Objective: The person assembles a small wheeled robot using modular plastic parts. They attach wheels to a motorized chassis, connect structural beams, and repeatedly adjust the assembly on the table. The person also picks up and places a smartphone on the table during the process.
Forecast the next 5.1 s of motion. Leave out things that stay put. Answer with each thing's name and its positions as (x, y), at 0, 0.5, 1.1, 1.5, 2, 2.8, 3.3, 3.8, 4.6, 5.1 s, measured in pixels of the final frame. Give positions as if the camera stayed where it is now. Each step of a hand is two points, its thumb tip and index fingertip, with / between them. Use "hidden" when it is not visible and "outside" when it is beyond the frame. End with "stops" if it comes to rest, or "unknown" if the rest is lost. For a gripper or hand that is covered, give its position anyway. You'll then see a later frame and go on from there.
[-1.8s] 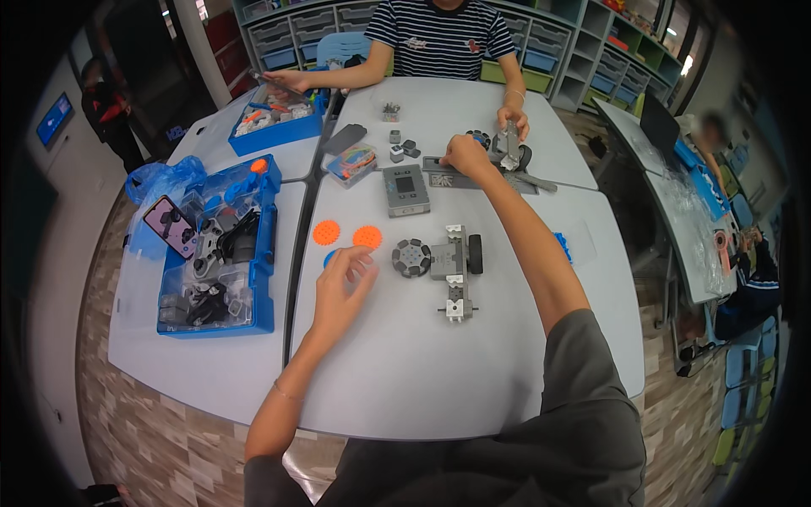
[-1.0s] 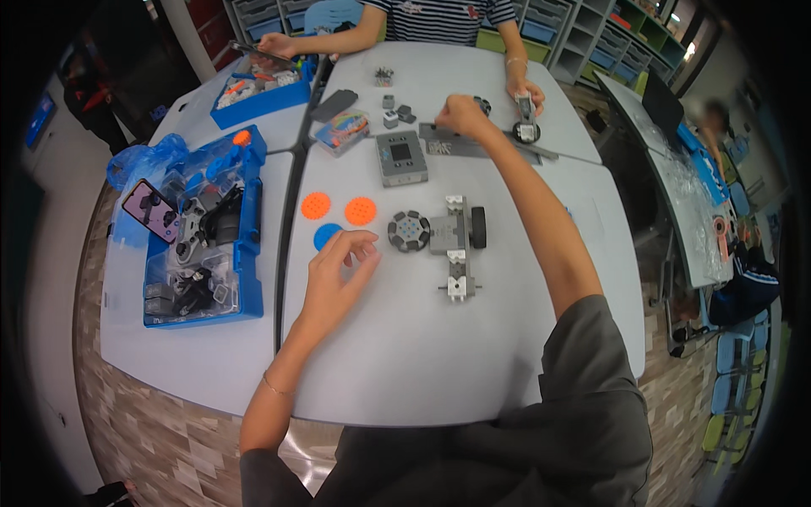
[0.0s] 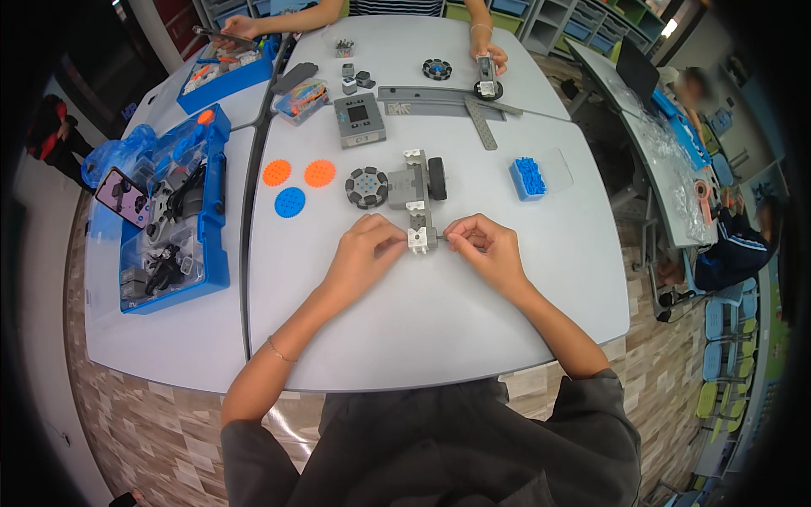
black and gray omni wheel with blue hub: (366, 188) (366, 188) (366, 188) (366, 188) (366, 188) (366, 188) (362, 179) (484, 220) (464, 231) (467, 231)
left hand: (402, 247)/(403, 239) (402, 246)/(405, 237) (402, 246)/(404, 240) (403, 246)/(405, 240) (402, 246)/(403, 240) (405, 247)/(404, 241) (407, 245)/(407, 239) (403, 246)/(404, 240) (414, 246)/(412, 241) (418, 248)/(415, 244)
right hand: (454, 239)/(454, 238) (447, 242)/(448, 235) (450, 235)/(445, 234) (449, 235)/(442, 235) (445, 233)/(445, 231) (440, 202)/(437, 195) (366, 195)/(359, 166) (513, 217)/(462, 202) (468, 249)/(461, 202) (477, 252)/(460, 206)

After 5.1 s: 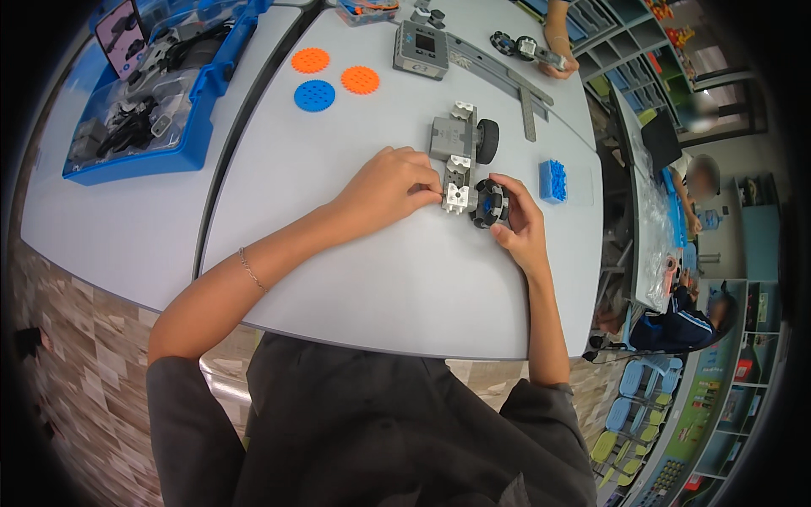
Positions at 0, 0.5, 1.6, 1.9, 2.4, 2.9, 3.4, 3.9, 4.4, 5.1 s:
gray robot chassis with motor and black tire: (460, 150) (460, 149) (459, 153) (458, 153) (456, 156) (458, 157) (458, 154) (470, 155) (465, 157) (460, 168)
black and gray omni wheel with blue hub: (488, 204) (487, 203) (480, 207) (483, 207) (483, 208) (485, 208) (485, 207) (504, 202) (504, 207) (498, 219)
left hand: (435, 201)/(432, 196) (436, 200)/(435, 195) (435, 202)/(442, 196) (436, 205)/(436, 196) (430, 207)/(434, 199) (438, 205)/(438, 198) (434, 197)/(435, 196) (452, 202)/(460, 196) (444, 204)/(453, 191) (439, 211)/(453, 207)
right hand: (490, 229)/(490, 178) (485, 228)/(487, 175) (468, 240)/(485, 179) (474, 239)/(487, 177) (479, 240)/(491, 175) (481, 238)/(491, 178) (479, 239)/(492, 177) (500, 227)/(506, 171) (518, 221)/(503, 179) (502, 231)/(506, 195)

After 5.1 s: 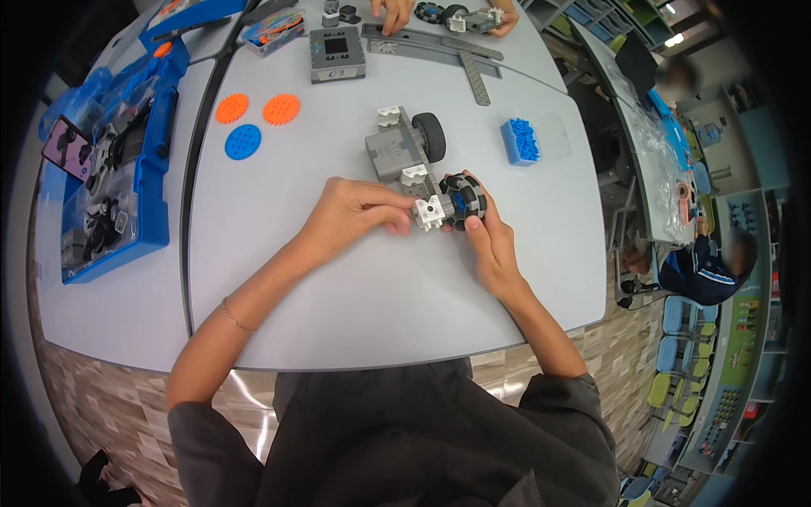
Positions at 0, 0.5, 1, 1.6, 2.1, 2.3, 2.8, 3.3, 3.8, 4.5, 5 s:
black and gray omni wheel with blue hub: (463, 202) (462, 202) (458, 203) (452, 200) (458, 196) (484, 186) (486, 182) (486, 182) (486, 182) (483, 184) (479, 190)
left hand: (397, 213)/(412, 203) (400, 210)/(412, 208) (391, 210)/(407, 207) (396, 219)/(401, 210) (396, 221)/(391, 225) (396, 221)/(391, 225) unknown
right hand: (468, 214)/(466, 173) (463, 217)/(468, 177) (455, 222)/(467, 177) (449, 221)/(459, 173) (452, 218)/(468, 166) (472, 201)/(494, 154) (457, 212)/(458, 189) (441, 212)/(441, 199) (445, 213)/(440, 203) (481, 202)/(492, 173) (504, 181)/(475, 176)

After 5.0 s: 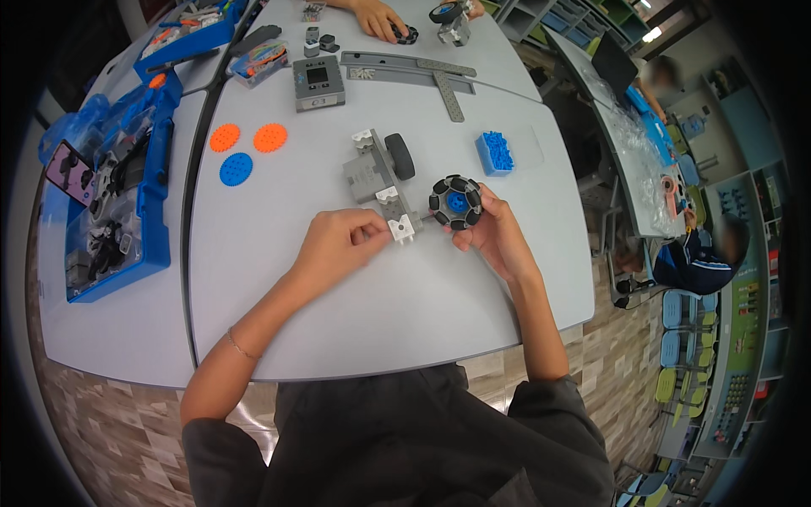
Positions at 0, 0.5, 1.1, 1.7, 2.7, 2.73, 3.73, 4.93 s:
black and gray omni wheel with blue hub: (456, 203) (457, 204) (439, 213) (442, 213) (454, 220) (455, 220) (453, 215) (448, 217)
left hand: (384, 239)/(382, 236) (385, 239)/(383, 237) (391, 240)/(390, 237) (392, 240)/(392, 236) (392, 245)/(394, 245) (392, 244)/(393, 245) (396, 241)/(399, 235) (390, 243)/(391, 239)
right hand: (479, 192)/(451, 190) (480, 194)/(443, 183) (459, 214)/(443, 197) (453, 246)/(445, 188) (449, 248)/(457, 200) (449, 246)/(456, 199) (454, 250)/(445, 190) (444, 248)/(439, 187)

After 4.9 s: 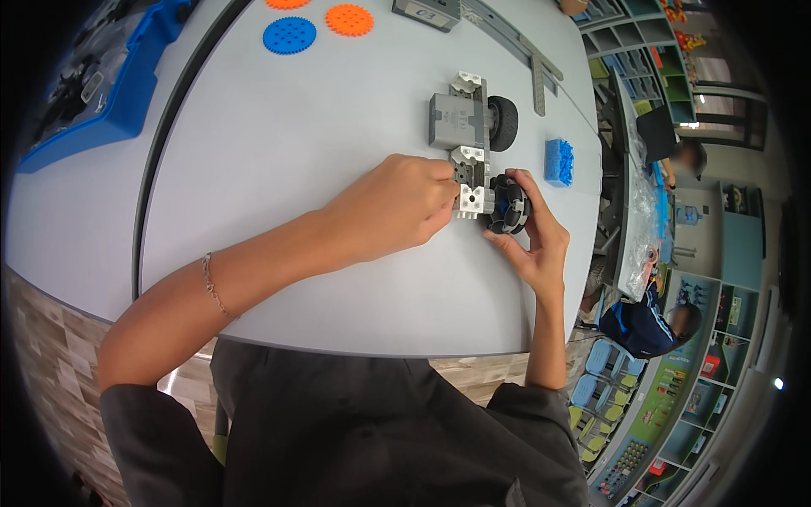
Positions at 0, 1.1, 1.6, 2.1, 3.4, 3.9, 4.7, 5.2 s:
gray robot chassis with motor and black tire: (469, 137) (468, 137) (466, 138) (464, 137) (444, 223) (436, 272) (510, 424) (491, 389)
black and gray omni wheel with blue hub: (506, 204) (506, 204) (508, 205) (505, 199) (497, 201) (517, 193) (530, 271) (535, 260)
left hand: (440, 205)/(442, 202) (442, 204)/(447, 199) (439, 206)/(442, 200) (435, 199)/(439, 190) (503, 184)/(493, 162) (525, 178)/(506, 156) (551, 301)/(501, 173) (558, 298)/(499, 171)
right hand: (484, 233)/(514, 170) (481, 235)/(516, 174) (488, 236)/(522, 177) (504, 226)/(529, 183) (479, 276)/(506, 240) (485, 302)/(511, 263) (558, 394)/(559, 336) (554, 352)/(553, 274)

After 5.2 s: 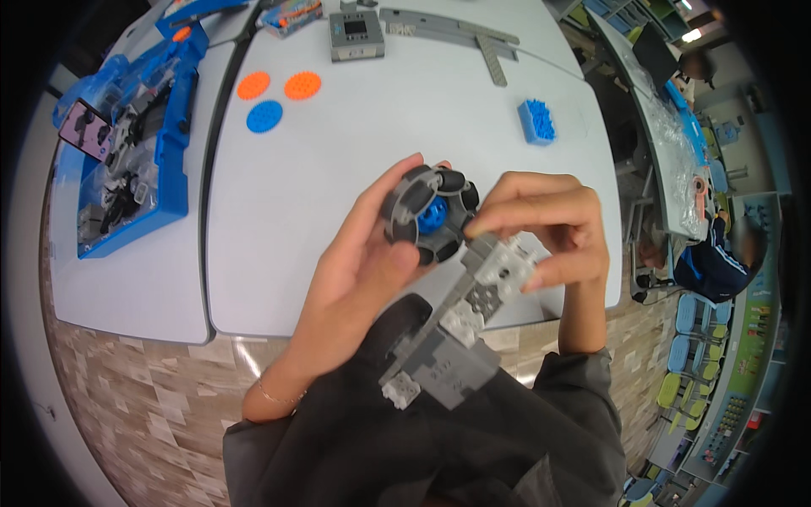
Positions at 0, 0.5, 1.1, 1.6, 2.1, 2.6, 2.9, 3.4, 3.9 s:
gray robot chassis with motor and black tire: (447, 336) (437, 176) (431, 178) (431, 180) (426, 177) (424, 181) (422, 183) (431, 188) (438, 183)
black and gray omni wheel with blue hub: (431, 214) (413, 97) (417, 101) (417, 99) (412, 97) (410, 100) (412, 103) (428, 109) (428, 113)
left hand: (425, 235)/(413, 158) (401, 91)/(409, 83) (411, 97)/(419, 87) (410, 99)/(414, 85) (403, 99)/(406, 83) (406, 106)/(405, 85) (406, 108)/(406, 86) (416, 100)/(419, 87) (427, 135)/(403, 103)
right hand: (518, 297)/(476, 222) (478, 134)/(450, 104) (468, 131)/(441, 103) (467, 129)/(440, 106) (458, 127)/(437, 102) (454, 128)/(434, 101) (451, 130)/(431, 104) (472, 140)/(447, 113) (468, 139)/(450, 118)

